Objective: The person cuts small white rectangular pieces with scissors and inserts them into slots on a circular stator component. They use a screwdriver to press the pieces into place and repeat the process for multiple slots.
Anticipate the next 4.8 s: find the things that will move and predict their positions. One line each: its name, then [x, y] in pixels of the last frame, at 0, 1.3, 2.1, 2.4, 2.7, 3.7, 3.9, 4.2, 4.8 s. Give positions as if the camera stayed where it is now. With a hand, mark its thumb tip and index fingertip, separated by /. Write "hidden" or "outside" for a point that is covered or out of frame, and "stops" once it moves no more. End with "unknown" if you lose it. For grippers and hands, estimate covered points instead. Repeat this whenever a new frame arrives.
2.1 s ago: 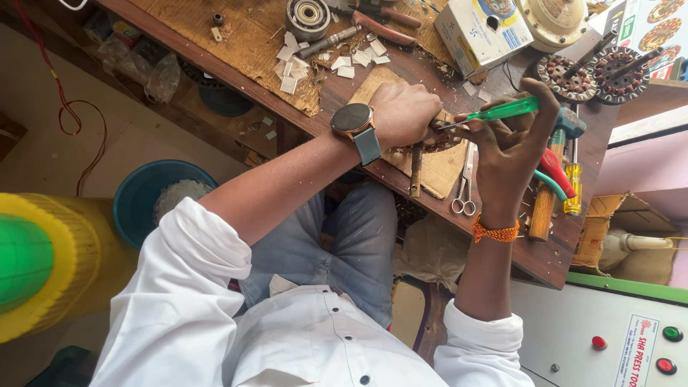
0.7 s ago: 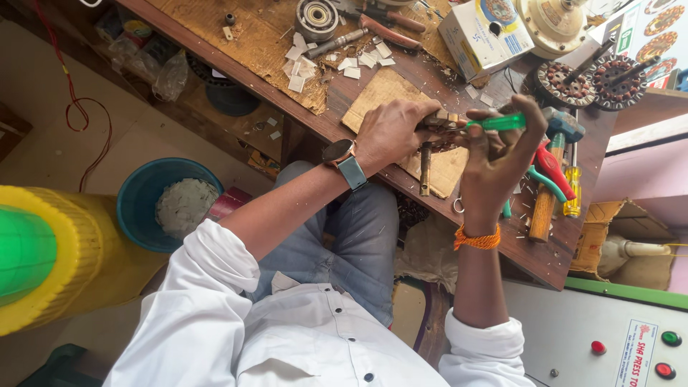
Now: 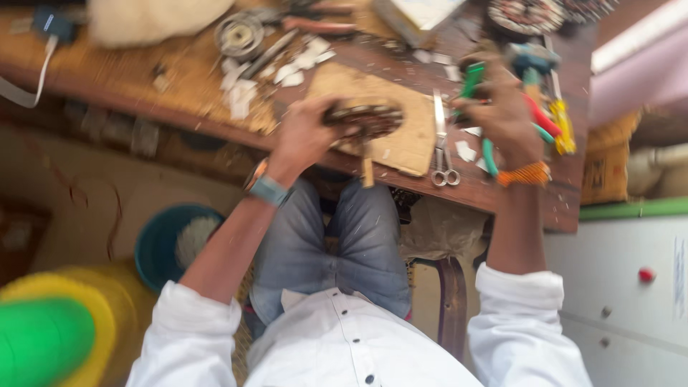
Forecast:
circular stator with shaft: [365, 116] [365, 108] [380, 116] stops
green-handled screwdriver: [469, 86] [448, 89] stops
small white rectangular piece: hidden hidden [406, 119] [402, 123] [398, 120] [400, 130] [402, 133] [404, 129] [401, 123]
left hand: [359, 127]/[349, 99] [358, 127]/[344, 106] [371, 129]/[364, 106] [373, 130]/[366, 106] [367, 129]/[369, 103] [386, 126]/[384, 94] [384, 127]/[386, 90] [389, 127]/[387, 102] [385, 124]/[387, 100]
right hand: [454, 104]/[466, 61] [393, 107]/[396, 99] [415, 117]/[416, 117] [413, 122]/[408, 115] [409, 120]/[404, 112] [407, 125]/[408, 125] [407, 129]/[410, 124] [410, 127]/[410, 125] [410, 121]/[409, 116]

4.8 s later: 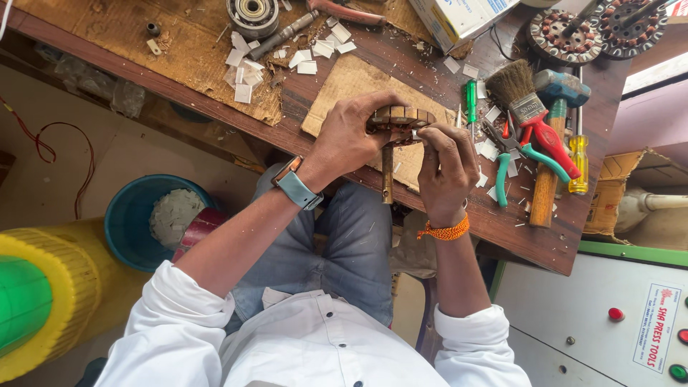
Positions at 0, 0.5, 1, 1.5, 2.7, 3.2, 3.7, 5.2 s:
circular stator with shaft: [399, 120] [398, 119] [408, 122] [413, 121] [470, 109] [453, 111] [468, 114] [400, 113]
left hand: [399, 132]/[405, 107] [405, 132]/[410, 105] [398, 135]/[399, 123] [403, 136]/[402, 126] [483, 49]/[465, 20] [512, 112]/[499, 48] unknown
right hand: [425, 133]/[426, 129] [420, 130]/[427, 124] [425, 139]/[420, 132] [430, 144]/[423, 132] [489, 100]/[499, 78] [493, 91]/[506, 64] [495, 99]/[509, 66] [416, 118]/[416, 98]

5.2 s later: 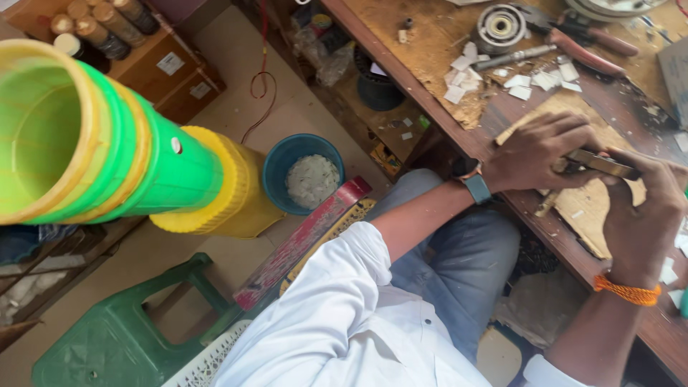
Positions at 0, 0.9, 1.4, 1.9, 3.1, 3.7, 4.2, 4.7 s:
circular stator with shaft: [600, 166] [596, 165] [599, 165] [599, 165] [599, 165] [599, 165] [580, 156] [612, 185]
smartphone: [380, 68] hidden hidden [359, 119] hidden hidden hidden hidden
left hand: [602, 180]/[606, 138] [421, 74]/[400, 30] [416, 55]/[372, 15] [366, 162]/[322, 111] [394, 215]/[402, 168] [580, 214]/[609, 182] [563, 174]/[573, 142] [582, 195]/[621, 163]
right hand: [601, 181]/[614, 160] [621, 186]/[651, 171] [624, 198]/[655, 175] [655, 245]/[670, 236] [507, 363]/[484, 327] outside [637, 198]/[667, 171] [635, 205]/[651, 179]

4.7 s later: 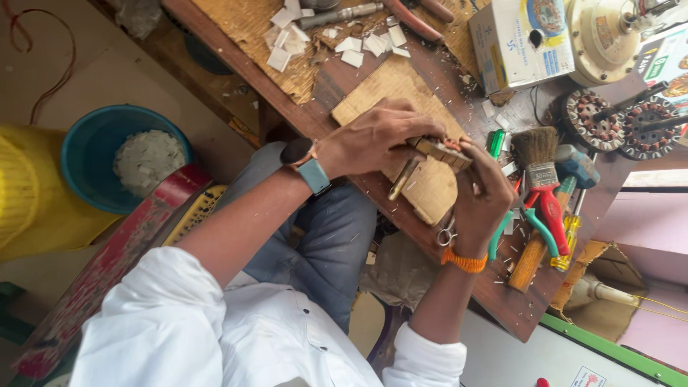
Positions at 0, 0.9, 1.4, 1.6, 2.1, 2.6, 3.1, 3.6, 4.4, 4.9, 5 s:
circular stator with shaft: [441, 152] [437, 156] [439, 147] [444, 152] [426, 143] stops
steel scissors: [449, 224] [449, 224] [449, 224] [449, 224] [449, 224] [449, 224] [449, 224] [449, 224] [435, 260] [344, 281] [339, 289]
small white rectangular piece: [278, 59] [278, 59] [278, 59] [278, 59] [278, 59] [278, 59] [276, 87] [296, 115] [337, 186] [366, 233] [363, 236]
left hand: [420, 162]/[446, 131] [421, 172]/[435, 153] [445, 174]/[454, 154] [441, 172]/[452, 153] [390, 96]/[385, 73] [271, 25]/[261, 18] [287, 116]/[290, 78] [312, 125]/[315, 93] [360, 177]/[366, 171] [387, 218]/[388, 215] [384, 221]/[385, 217]
right hand: [459, 166]/[469, 143] [442, 174]/[461, 157] [500, 278]/[500, 269] [490, 285]/[490, 276] [472, 262]/[472, 254] [474, 259]/[474, 251] [472, 258]/[473, 250] [478, 252]/[475, 247] [446, 285]/[480, 264] [344, 330]/[340, 284] [345, 337]/[333, 286]

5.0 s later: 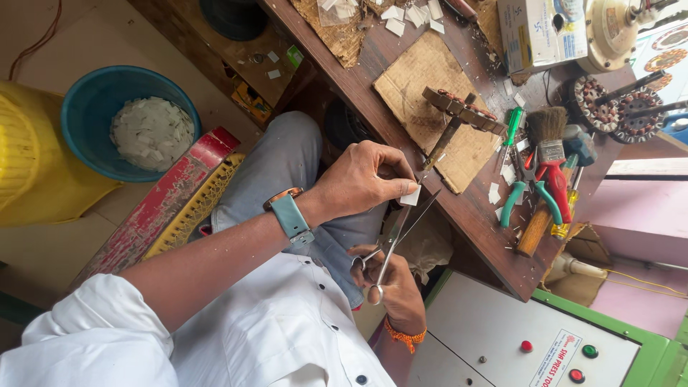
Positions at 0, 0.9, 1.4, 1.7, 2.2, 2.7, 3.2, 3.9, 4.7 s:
steel scissors: [396, 239] [413, 223] [517, 231] [473, 218] [467, 231] [478, 230] [474, 197] [400, 190] [413, 210]
small white rectangular piece: [410, 195] [420, 193] [402, 194] [408, 217] [417, 217] [419, 198] [422, 174] [407, 151] [402, 128]
left hand: [414, 187]/[412, 185] [416, 180]/[413, 181] [406, 192]/[420, 179] [404, 217]/[430, 160] [407, 226]/[404, 216] [421, 234]/[425, 229] [422, 168]/[428, 158] [412, 138]/[411, 142] [400, 120]/[401, 121]
right hand: [372, 297]/[351, 254] [399, 287]/[379, 255] [458, 250]/[454, 223] [404, 224]/[417, 209] [402, 227]/[413, 221] [412, 224]/[425, 215] [406, 213]/[409, 197] [381, 263]/[356, 220] [393, 253]/[374, 229]

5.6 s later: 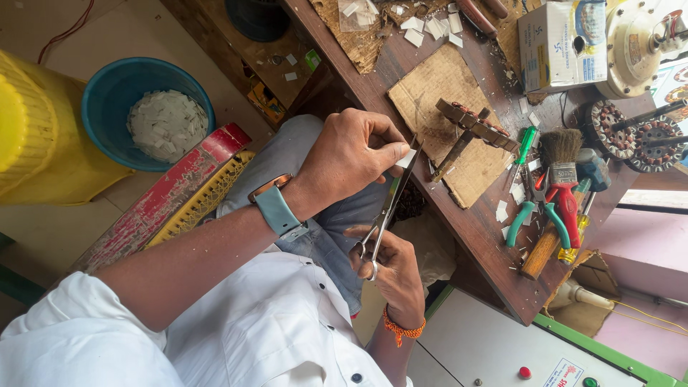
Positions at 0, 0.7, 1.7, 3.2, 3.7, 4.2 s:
steel scissors: [389, 204] [388, 206] [402, 205] [500, 244] [515, 231] [482, 216]
small white rectangular piece: [405, 158] [401, 157] [412, 166] [407, 150] [411, 178] [422, 218]
left hand: [405, 147]/[405, 151] [402, 146]/[400, 151] [411, 159]/[410, 154] [402, 150]/[400, 148] [404, 179]/[403, 175] [408, 226]/[419, 222]
right hand: [356, 273]/[349, 238] [360, 267]/[351, 243] [367, 273]/[358, 233] [461, 273]/[458, 252] [486, 253]/[497, 246] [435, 227]/[456, 208]

